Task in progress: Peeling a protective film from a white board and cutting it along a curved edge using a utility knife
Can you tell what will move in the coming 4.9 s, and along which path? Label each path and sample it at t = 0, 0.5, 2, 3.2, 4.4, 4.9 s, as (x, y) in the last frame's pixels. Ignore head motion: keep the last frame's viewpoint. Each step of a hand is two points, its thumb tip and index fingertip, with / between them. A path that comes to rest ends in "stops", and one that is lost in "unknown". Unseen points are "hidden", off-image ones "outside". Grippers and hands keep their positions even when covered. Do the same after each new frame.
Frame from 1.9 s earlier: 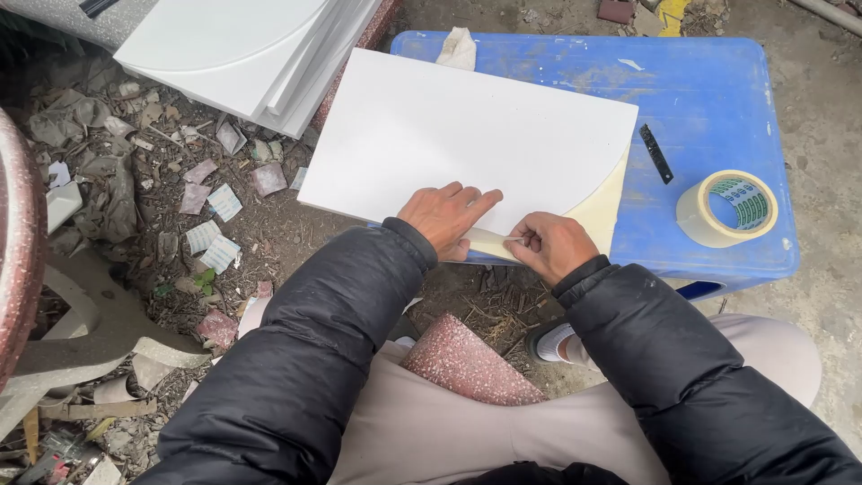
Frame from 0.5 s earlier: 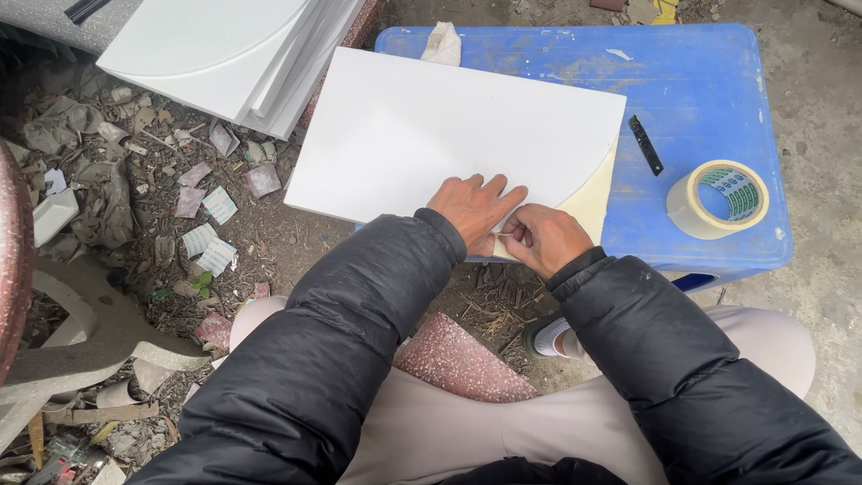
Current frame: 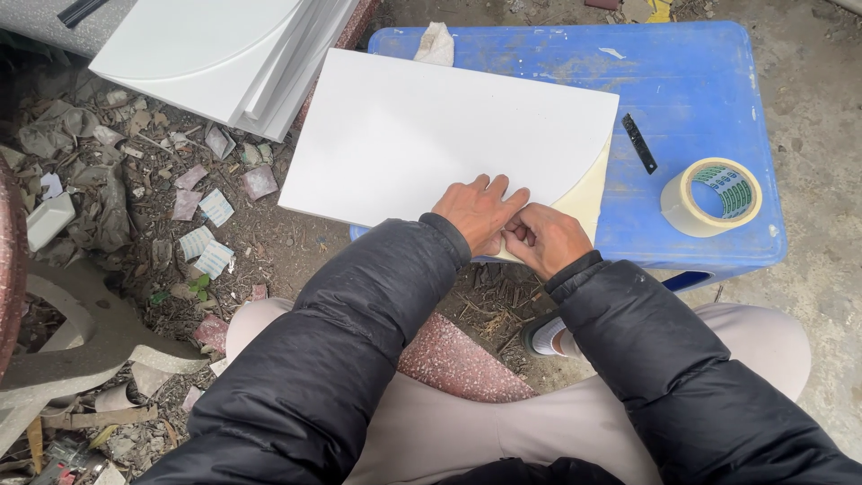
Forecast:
strip of masking tape: (484, 226) (464, 224) stops
left hand: (494, 233)/(521, 195) (445, 238)/(472, 189) (413, 236)/(427, 193) (420, 239)/(421, 191) (435, 240)/(414, 181) (416, 238)/(412, 188)
right hand: (505, 234)/(511, 232) (526, 229)/(527, 218) (471, 256)/(467, 244) (520, 244)/(510, 235) (467, 256)/(459, 243) (527, 245)/(521, 232)

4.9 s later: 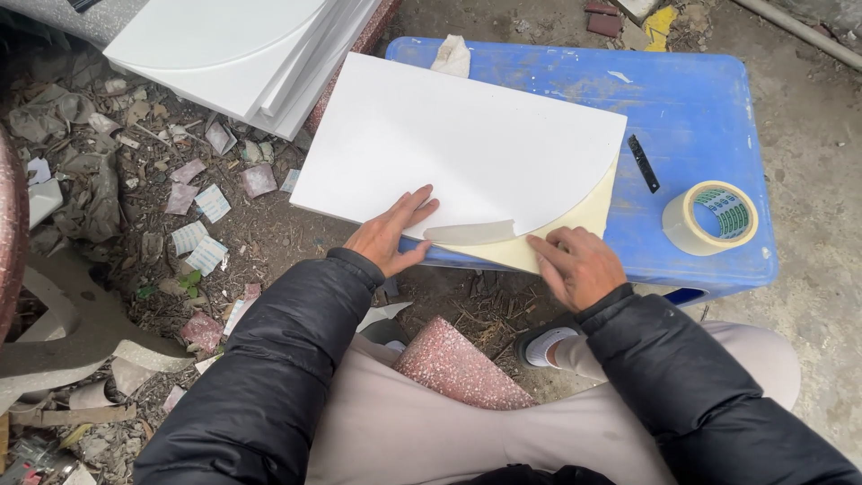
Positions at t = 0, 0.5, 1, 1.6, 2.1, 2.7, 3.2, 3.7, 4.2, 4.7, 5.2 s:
left hand: (431, 243)/(430, 193) (436, 252)/(429, 192) (435, 249)/(432, 195) (434, 245)/(430, 195) (443, 248)/(436, 225) (437, 240)/(431, 236) (440, 245)/(429, 239) (439, 243)/(429, 239) (438, 244)/(428, 239) (437, 242)/(428, 238) (506, 238)/(500, 191)
right hand: (538, 256)/(532, 243) (448, 272)/(442, 248) (450, 273)/(439, 249) (449, 270)/(435, 245) (463, 277)/(450, 251) (453, 274)/(442, 248) (457, 274)/(446, 250) (480, 277)/(469, 251) (507, 275)/(497, 248) (522, 272)/(515, 245) (551, 262)/(552, 234)

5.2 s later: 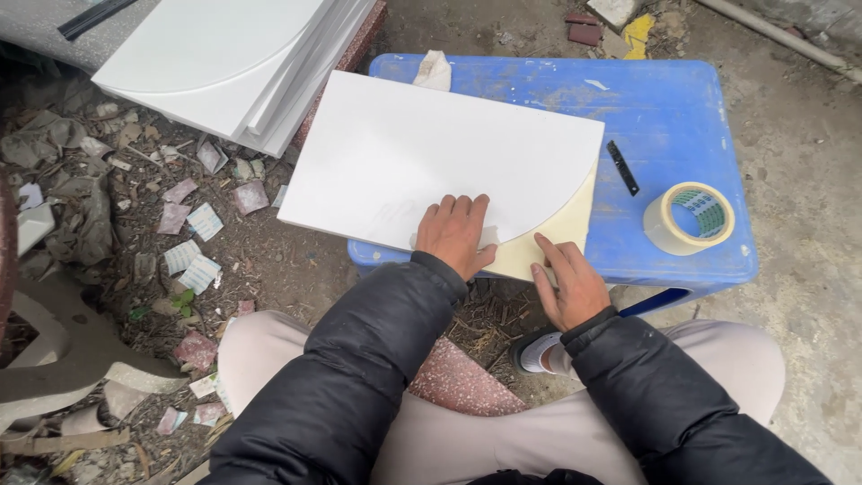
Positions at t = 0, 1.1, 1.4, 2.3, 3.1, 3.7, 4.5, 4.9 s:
white board with curved groove: (443, 171) (442, 172) (443, 173) (451, 174) (464, 182) stops
dark utility knife blade: (622, 167) (644, 128) (573, 222) (608, 254) (551, 225) (542, 220) (542, 220) (553, 229)
strip of masking tape: (488, 236) (488, 236) (488, 236) (488, 236) (521, 235) stops
left hand: (490, 246)/(483, 199) (493, 243)/(504, 189) (488, 245)/(504, 192) (299, 209)/(292, 210) (528, 242)/(510, 220) (517, 233)/(515, 227) stops
right hand: (535, 267)/(535, 239) (656, 149)/(658, 148) (587, 236)/(588, 231) (603, 275)/(621, 262) (561, 246)/(564, 236) (558, 235)/(559, 229) (554, 244)/(559, 242) (561, 249)/(568, 245)

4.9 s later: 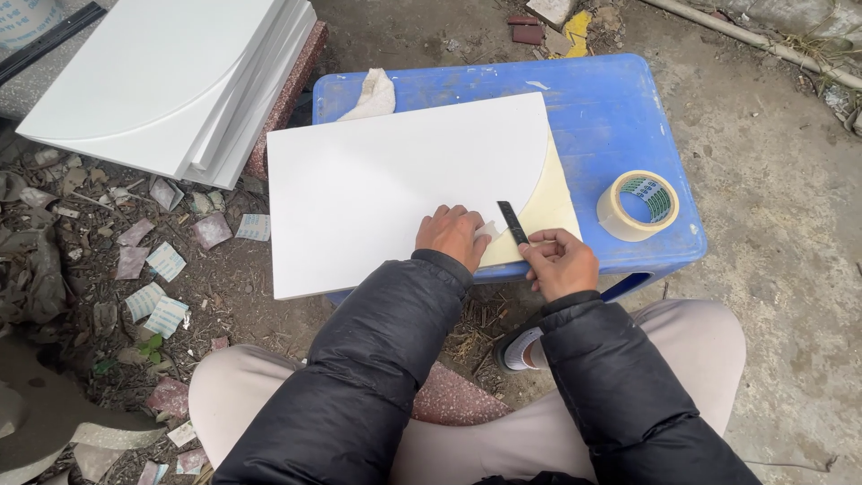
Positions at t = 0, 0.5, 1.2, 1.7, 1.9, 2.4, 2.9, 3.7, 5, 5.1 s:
dark utility knife blade: (515, 226) (507, 237) (507, 239) (507, 243) (506, 240) (505, 246) (503, 243) (500, 240) (495, 251) (496, 258)
right hand: (524, 245)/(531, 241) (512, 254)/(518, 250) (512, 255)/(518, 246) (514, 260)/(520, 250) (513, 257)/(518, 247) (512, 262)/(519, 252) (508, 258)/(515, 247) (510, 255)/(514, 243) (505, 262)/(508, 251) (505, 269)/(509, 257)

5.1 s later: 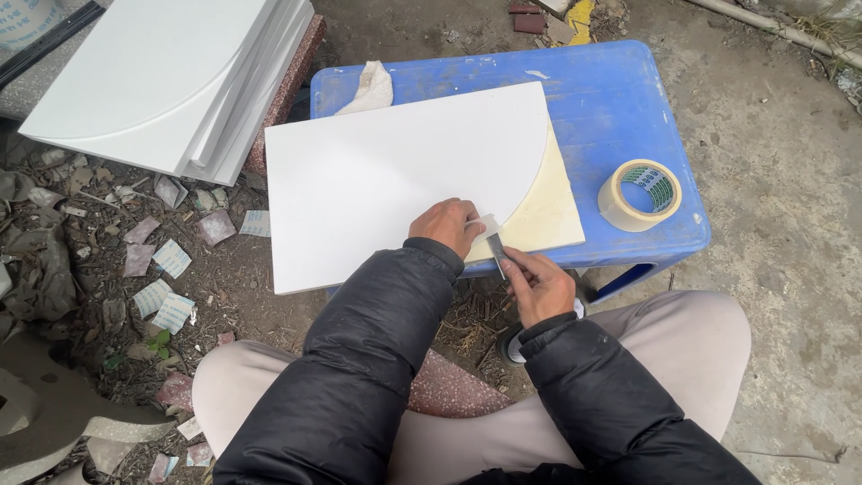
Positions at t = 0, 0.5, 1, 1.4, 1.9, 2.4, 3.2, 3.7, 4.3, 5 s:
dark utility knife blade: (497, 249) (495, 247) (496, 246) (484, 263) (479, 259) (478, 254) (474, 255) (472, 261) (464, 267) (462, 265)
strip of masking tape: (483, 225) (482, 224) (479, 228) (482, 232) (482, 232) (464, 228) (471, 224) (482, 239) stops
left hand: (477, 227)/(472, 226) (475, 224)/(472, 223) (469, 232)/(463, 226) (466, 232)/(462, 230) (464, 231)/(461, 230) (452, 250)/(446, 234) (462, 239)/(457, 235) (461, 239)/(458, 239) (451, 243)/(451, 232) (447, 239)/(449, 238)
right hand: (506, 260)/(510, 248) (503, 257)/(507, 245) (506, 255)/(509, 241) (495, 274)/(498, 258) (489, 266)/(490, 251) (486, 266)/(490, 251) (483, 264)/(486, 252) (481, 272)/(484, 258) (472, 277)/(475, 262) (471, 275)/(472, 261)

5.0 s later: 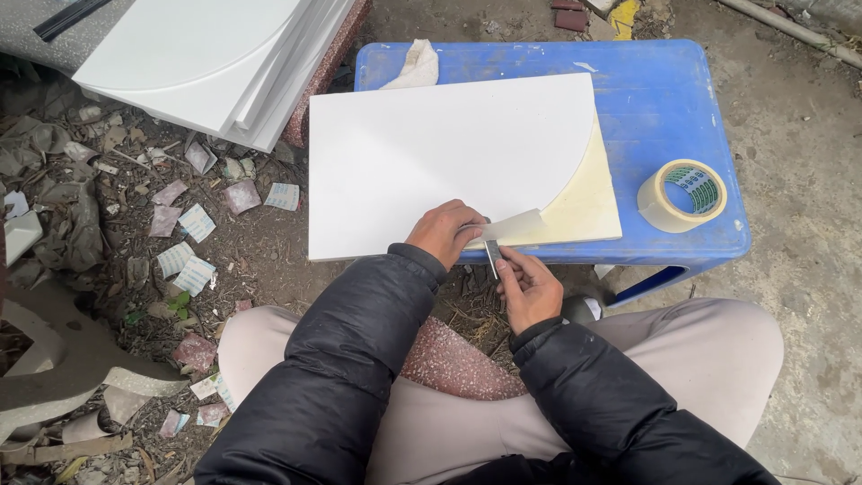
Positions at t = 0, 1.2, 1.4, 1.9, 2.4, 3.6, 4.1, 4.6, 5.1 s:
dark utility knife blade: (493, 252) (492, 259) (478, 257) (482, 257) (467, 291) (514, 250) (475, 252) (469, 247) (469, 248)
strip of masking tape: (509, 228) (505, 235) (503, 228) (498, 218) (447, 196) hidden hidden hidden hidden
left hand: (480, 224)/(482, 224) (475, 224)/(477, 223) (472, 222)/(476, 221) (468, 217)/(471, 215) (425, 214)/(428, 206) (451, 260)/(448, 245) (455, 251)/(455, 253) (431, 249)/(433, 235) (419, 252)/(420, 244)
right hand: (502, 262)/(503, 249) (501, 268)/(505, 251) (485, 263)/(488, 246) (488, 269)/(491, 253) (481, 306)/(482, 289) (522, 271)/(527, 254) (482, 272)/(488, 253) (475, 268)/(482, 251) (472, 269)/(480, 254)

